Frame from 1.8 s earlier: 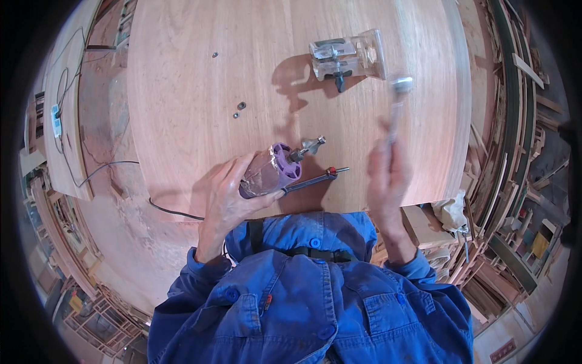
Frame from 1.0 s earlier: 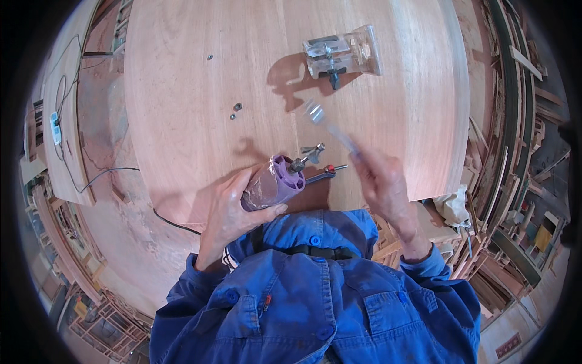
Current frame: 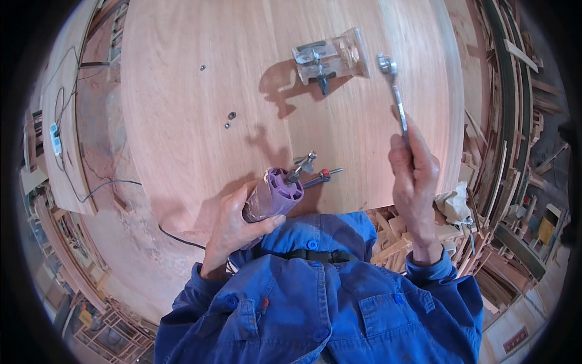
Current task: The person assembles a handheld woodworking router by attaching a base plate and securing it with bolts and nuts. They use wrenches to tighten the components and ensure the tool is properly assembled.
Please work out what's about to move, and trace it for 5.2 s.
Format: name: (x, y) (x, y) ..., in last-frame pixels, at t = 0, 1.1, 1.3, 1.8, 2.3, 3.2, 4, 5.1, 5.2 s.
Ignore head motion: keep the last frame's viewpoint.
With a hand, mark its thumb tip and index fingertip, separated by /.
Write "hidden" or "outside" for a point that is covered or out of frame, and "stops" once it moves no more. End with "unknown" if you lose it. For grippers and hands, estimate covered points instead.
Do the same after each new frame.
purple trim router: (272, 196) (274, 196) (278, 195) (276, 196) (278, 199) (282, 201) stops
large silver open-end wrench: (400, 110) (366, 141) (333, 158) (397, 121) (365, 143) (340, 178) (400, 133) (376, 148) (396, 140)
right hand: (392, 147)/(394, 118) (374, 166)/(369, 151) (376, 168)/(368, 147) (388, 158)/(385, 141) (372, 174)/(367, 155) (365, 189)/(360, 176) (398, 164)/(397, 140) (381, 180)/(378, 156) (385, 173)/(391, 150)

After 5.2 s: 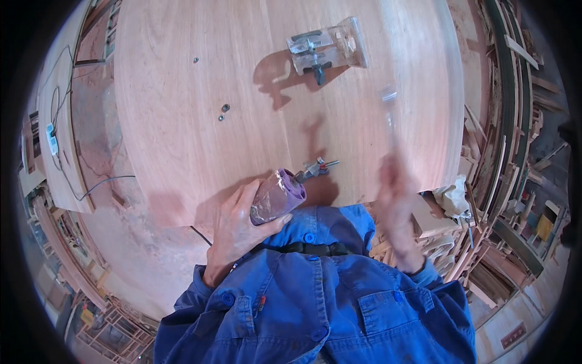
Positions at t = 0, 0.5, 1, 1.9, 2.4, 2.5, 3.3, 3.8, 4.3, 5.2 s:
large silver open-end wrench: (393, 133) (362, 133) (350, 131) (350, 131) (350, 131) (350, 131) (442, 120) (348, 160) (398, 124) (332, 173)
left hand: (284, 218)/(264, 181) (282, 217)/(259, 181) (294, 220)/(275, 177) (297, 217)/(275, 177) (297, 216)/(273, 176) (295, 215)/(270, 176) (285, 219)/(267, 180) stops
right hand: (381, 167)/(387, 143) (373, 158)/(371, 131) (313, 184)/(296, 159) (308, 182)/(299, 160) (308, 176)/(305, 153) (335, 158)/(346, 138) (401, 152)/(391, 135) (369, 171)/(358, 157) (381, 161)/(371, 142) (363, 169)/(357, 151)

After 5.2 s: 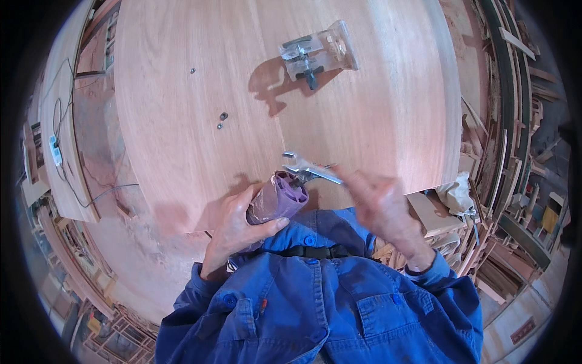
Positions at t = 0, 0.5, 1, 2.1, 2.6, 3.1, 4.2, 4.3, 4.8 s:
purple trim router: (276, 199) (268, 193) (275, 200) (281, 193) (276, 186) (259, 157) (255, 166) stops
large silver open-end wrench: (328, 176) (366, 129) stops
small silver open-end wrench: hidden (309, 178) hidden hidden hidden (302, 182) (318, 164) (315, 162) (310, 153)
left hand: (286, 223)/(267, 188) (279, 210)/(266, 183) (280, 212)/(281, 184) (293, 213)/(275, 182) (291, 208)/(266, 175) (263, 174)/(244, 144) (270, 177)/(260, 160) (267, 173)/(261, 158) (268, 160)/(267, 145)
right hand: (361, 170)/(353, 153) (373, 148)/(373, 130) (307, 173)/(287, 157) (304, 173)/(290, 157) (302, 169)/(294, 153) (332, 183)/(329, 175) (339, 178)/(334, 175) (334, 176)/(333, 170) (324, 166)/(325, 160)

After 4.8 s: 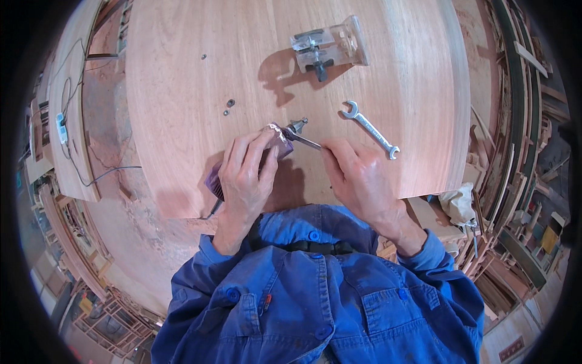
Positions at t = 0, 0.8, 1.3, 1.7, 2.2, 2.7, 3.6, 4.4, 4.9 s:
purple trim router: (256, 157) (244, 168) stops
large silver open-end wrench: (371, 129) (369, 129) (366, 132) (365, 132) (368, 146) (369, 139) (340, 154) (311, 144) (314, 161)
small silver open-end wrench: (314, 145) (258, 100) (270, 129) (269, 126) (267, 123) (263, 128) (269, 127) (268, 123) (265, 118)
left hand: (271, 149)/(271, 134) (260, 115)/(263, 100) (260, 137)/(259, 127) (267, 139)/(265, 131) (265, 115)/(275, 100) (294, 114)/(261, 84) (284, 114)/(282, 118) (262, 109)/(275, 111) (261, 106)/(277, 116)
right hand: (327, 159)/(329, 153) (370, 149)/(375, 140) (373, 146)/(377, 139) (372, 147)/(376, 139) (367, 170)/(368, 151) (358, 140)/(360, 130) (333, 166)/(333, 146) (302, 148)/(305, 141) (310, 170)/(307, 152)

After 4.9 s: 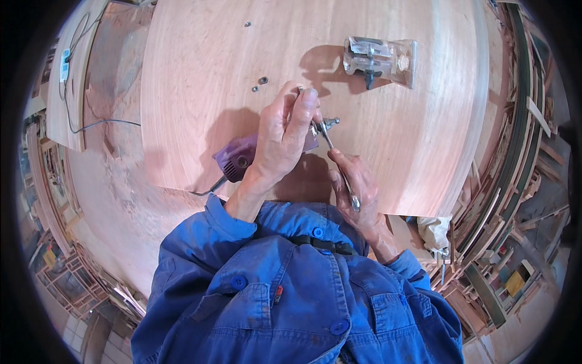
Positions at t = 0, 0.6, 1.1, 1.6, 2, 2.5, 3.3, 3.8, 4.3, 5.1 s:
large silver open-end wrench: (337, 162) (320, 86) (304, 68) (306, 69) hidden hidden (365, 80) (408, 144) (408, 153) (171, 176)
small silver open-end wrench: (306, 107) (306, 119) (302, 109) (307, 113) hidden hidden hidden (353, 192) (340, 196) (167, 142)
left hand: (308, 94)/(316, 109) (317, 120)/(311, 125) (310, 106)/(311, 125) (314, 110)/(319, 107) (292, 87)/(308, 120) (286, 68)/(300, 102) (257, 72)/(295, 92) (382, 173)/(384, 168) (370, 168)/(374, 171) (149, 116)/(194, 149)
right hand: (330, 169)/(332, 152) (312, 86)/(322, 96) (301, 68)/(310, 79) (269, 25)/(282, 44) (284, 20)/(281, 59) (279, 22)/(282, 43) outside/(392, 49) (484, 97)/(485, 120) (480, 120)/(474, 127) (339, 222)/(321, 217)

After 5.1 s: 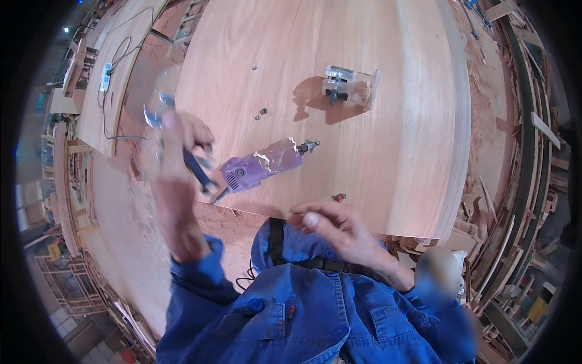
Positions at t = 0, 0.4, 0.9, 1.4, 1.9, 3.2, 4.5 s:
purple trim router: (263, 164) (263, 164) (263, 164) (277, 159) (277, 171) (282, 165) (281, 172)
large silver open-end wrench: (182, 152) (248, 92) (245, 85) stops
small silver open-end wrench: (185, 132) (228, 96) (234, 79) stops
clear plastic router base: (351, 87) (351, 87) (351, 87) (354, 88) (356, 151) (329, 154) (322, 159)
left hand: (177, 107)/(200, 137) (264, 87)/(255, 77) (259, 171)/(255, 138) (279, 181)/(274, 146) (278, 192)/(270, 156) (282, 188)/(274, 152) (293, 192)/(282, 158)
right hand: (309, 214)/(295, 213) (333, 197)/(326, 201) (339, 206)/(345, 197) (371, 98)/(383, 102) (378, 161)/(375, 157) (348, 164)/(360, 160) (327, 175)/(312, 183)

